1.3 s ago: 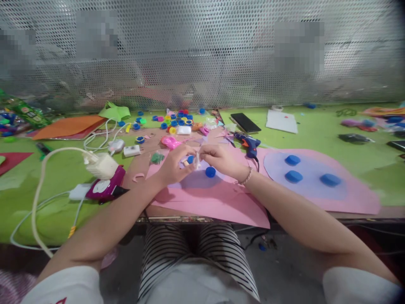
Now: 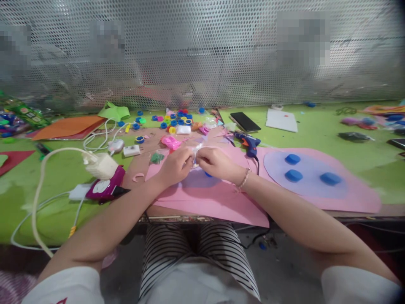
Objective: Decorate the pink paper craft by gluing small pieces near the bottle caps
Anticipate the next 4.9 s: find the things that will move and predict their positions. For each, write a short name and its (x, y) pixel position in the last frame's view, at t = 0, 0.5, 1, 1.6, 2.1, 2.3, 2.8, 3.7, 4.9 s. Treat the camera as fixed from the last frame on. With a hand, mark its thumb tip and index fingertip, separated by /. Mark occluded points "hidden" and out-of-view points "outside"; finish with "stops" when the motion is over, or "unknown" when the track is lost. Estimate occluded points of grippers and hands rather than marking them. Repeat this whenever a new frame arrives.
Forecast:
clear plastic packet of white clay: (196, 156) (196, 153) (196, 153) (194, 151) (194, 150) (192, 150) (189, 151) (194, 155) (195, 160)
left hand: (191, 157)/(192, 163) (188, 156)/(190, 161) (187, 155)/(188, 160) (188, 156)/(189, 161) (187, 154)/(189, 158) (187, 154)/(188, 159) (188, 155)/(188, 161) (193, 162)/(192, 169) (202, 178)/(199, 147)
right hand: (201, 160)/(202, 165) (205, 159)/(209, 162) (206, 155)/(209, 159) (194, 162)/(198, 161) (195, 164)/(193, 164) (196, 161)/(193, 162) (195, 158)/(196, 159) (196, 163)/(199, 166) (196, 156)/(199, 163)

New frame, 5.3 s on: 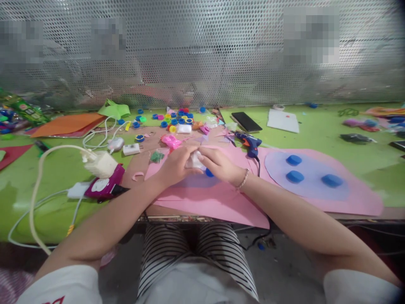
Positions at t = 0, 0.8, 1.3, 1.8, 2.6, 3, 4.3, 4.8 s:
clear plastic packet of white clay: (197, 160) (195, 158) (196, 156) (195, 156) (196, 155) (196, 153) (198, 153) (196, 150)
left hand: (203, 173)/(200, 148) (202, 166)/(202, 149) (199, 161)/(200, 148) (200, 164)/(199, 148) (198, 161)/(199, 148) (198, 159)/(199, 148) (196, 157)/(200, 144) (194, 156)/(196, 142)
right hand: (197, 157)/(199, 163) (195, 156)/(198, 163) (198, 149)/(201, 158) (195, 155)/(200, 162) (197, 151)/(202, 160) (196, 152)/(200, 160) (203, 140)/(207, 151) (207, 147)/(203, 149)

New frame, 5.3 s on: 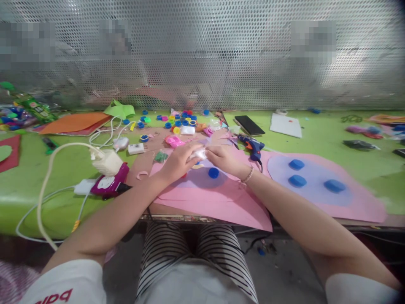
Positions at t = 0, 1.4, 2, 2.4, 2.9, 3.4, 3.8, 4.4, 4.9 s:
clear plastic packet of white clay: (200, 155) (198, 152) (194, 152) (197, 159) (197, 160) (197, 164) (196, 162) (192, 170) (190, 171)
left hand: (200, 159)/(202, 147) (197, 155)/(198, 149) (195, 154)/(195, 150) (198, 160)/(193, 160) (201, 161)/(192, 161) (201, 164)/(194, 161) (201, 162)/(196, 156) (205, 169)/(202, 155) (203, 170)/(205, 155)
right hand: (205, 152)/(210, 160) (203, 150)/(209, 160) (204, 149)/(207, 160) (200, 154)/(208, 166) (199, 156)/(203, 167) (203, 158)/(217, 165) (205, 152)/(214, 161) (198, 173)/(204, 171) (199, 171)/(199, 175)

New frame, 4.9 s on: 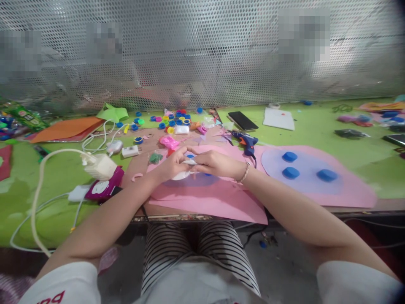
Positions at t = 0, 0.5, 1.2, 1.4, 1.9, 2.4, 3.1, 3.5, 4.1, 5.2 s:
small piece of white clay: hidden (206, 152) (205, 148) (205, 147) (204, 151) (209, 155) (213, 155) (208, 146) (200, 153) (212, 144)
left hand: (197, 169)/(199, 154) (193, 161)/(194, 151) (191, 157)/(189, 150) (191, 157)/(189, 151) (191, 157)/(189, 151) (190, 157)/(189, 150) (190, 158)/(189, 151) (193, 157)/(188, 151) (198, 162)/(193, 153) (157, 133)/(155, 132)
right hand: (192, 170)/(194, 174) (203, 147)/(210, 155) (201, 139)/(207, 147) (201, 139)/(207, 146) (201, 140)/(203, 148) (199, 152)/(206, 153) (203, 146)/(216, 151) (202, 147)/(198, 147) (193, 155)/(190, 156) (208, 137)/(209, 142)

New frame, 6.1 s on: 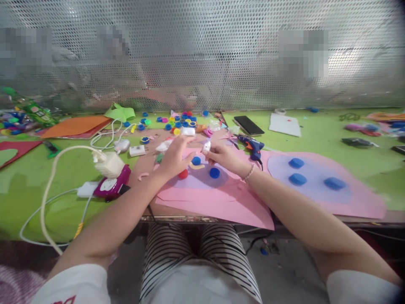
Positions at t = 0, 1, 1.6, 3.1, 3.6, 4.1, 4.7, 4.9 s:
small piece of white clay: (206, 148) (197, 154) (188, 143) (187, 145) (187, 145) (187, 145) (191, 145) (190, 149)
left hand: (194, 153)/(197, 141) (200, 158)/(202, 150) (193, 145)/(193, 141) (187, 143)/(191, 147) (187, 142)/(191, 147) (187, 142)/(191, 146) (195, 148)/(197, 143) (196, 149)/(198, 148)
right hand: (201, 155)/(205, 156) (203, 163)/(196, 162) (205, 160)/(198, 156) (242, 127)/(254, 129) (239, 128)/(250, 127) unknown

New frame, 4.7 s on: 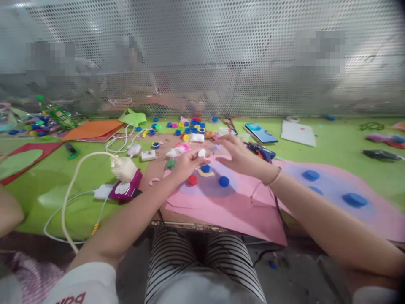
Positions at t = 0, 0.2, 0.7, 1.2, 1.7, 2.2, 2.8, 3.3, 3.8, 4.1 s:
small piece of white clay: (202, 153) (202, 157) (204, 160) (209, 164) (208, 162) (211, 161) (211, 157) (210, 158) (211, 164) (212, 165)
left hand: (206, 157)/(208, 151) (208, 158)/(209, 157) (206, 155)/(207, 156) (210, 164)/(211, 158) (210, 163)/(209, 164) (210, 162)/(211, 161) (207, 159)/(208, 160) (209, 162)/(209, 161) (214, 173)/(218, 165) (215, 173)/(217, 168)
right hand: (219, 155)/(214, 142) (208, 173)/(198, 158) (207, 173)/(203, 154) (209, 169)/(203, 160) (213, 164)/(206, 162) (211, 164)/(207, 159) (218, 154)/(218, 156) (217, 157)/(216, 158) (211, 166)/(206, 158) (211, 165)/(207, 162)

